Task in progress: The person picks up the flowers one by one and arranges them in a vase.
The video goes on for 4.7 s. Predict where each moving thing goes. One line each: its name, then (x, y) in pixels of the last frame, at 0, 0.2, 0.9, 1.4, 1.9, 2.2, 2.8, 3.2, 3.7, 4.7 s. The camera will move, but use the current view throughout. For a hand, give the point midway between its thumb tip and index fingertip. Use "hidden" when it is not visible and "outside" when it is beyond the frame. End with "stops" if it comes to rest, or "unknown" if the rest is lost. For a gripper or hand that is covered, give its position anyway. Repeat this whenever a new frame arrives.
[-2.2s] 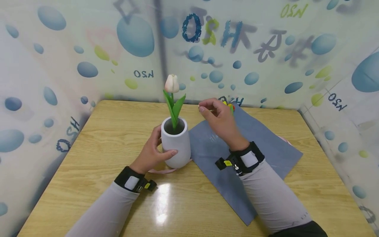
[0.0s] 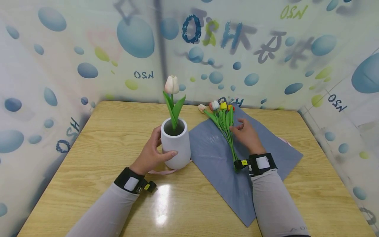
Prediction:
orange-red tulip: (229, 126) (229, 126) (229, 126) (229, 127) (230, 128) (231, 127) (234, 128) (236, 126) (237, 124) (239, 115)
right hand: (232, 123) (231, 125) (228, 131) (227, 136) (228, 135) (228, 134) (230, 133) (233, 130) (233, 127) (235, 121)

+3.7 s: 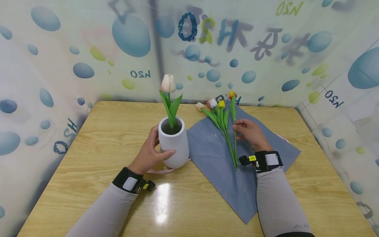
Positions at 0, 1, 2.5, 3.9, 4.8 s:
orange-red tulip: (235, 122) (236, 113) (235, 105) (225, 87) (216, 83)
right hand: (230, 125) (233, 119) (229, 109) (221, 88) (209, 89)

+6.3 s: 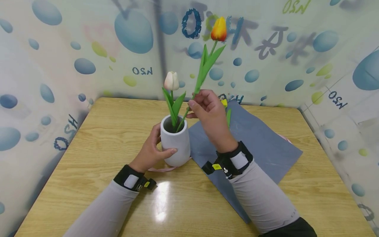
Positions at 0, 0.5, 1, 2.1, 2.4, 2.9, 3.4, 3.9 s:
orange-red tulip: (200, 78) (194, 84) (186, 87) (180, 103) stops
right hand: (187, 100) (183, 107) (178, 113) (179, 120) (179, 120) (181, 121) (200, 113) (220, 105)

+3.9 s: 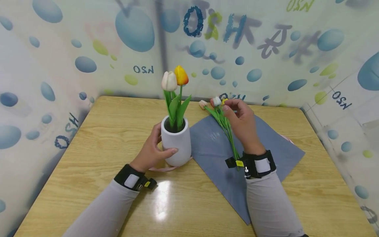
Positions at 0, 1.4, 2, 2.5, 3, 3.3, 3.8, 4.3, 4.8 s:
yellow tulip: (227, 121) (227, 121) (227, 121) (228, 124) (228, 124) (228, 124) (229, 124) (230, 124) (237, 121)
right hand: (222, 105) (229, 118) (227, 124) (226, 129) (226, 130) (226, 130) (227, 129) (228, 129) (234, 125)

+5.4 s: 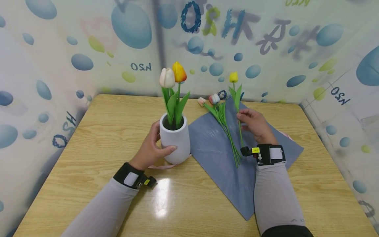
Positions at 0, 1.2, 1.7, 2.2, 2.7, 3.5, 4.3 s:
yellow tulip: (238, 107) (249, 97) (250, 97) (251, 95) (243, 92) (233, 84) (229, 78)
right hand: (234, 114) (243, 105) (244, 102) (243, 99) (235, 96) (225, 89) (217, 87)

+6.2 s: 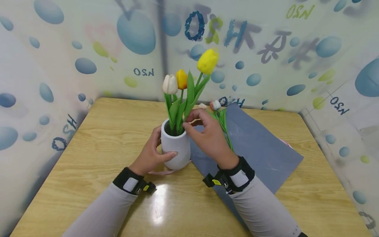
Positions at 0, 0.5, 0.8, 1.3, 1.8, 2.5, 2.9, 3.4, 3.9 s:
yellow tulip: (191, 102) (187, 112) stops
right hand: (182, 122) (181, 120) (186, 122) (207, 114) (224, 109) (228, 117) (226, 127) (224, 132) (223, 133)

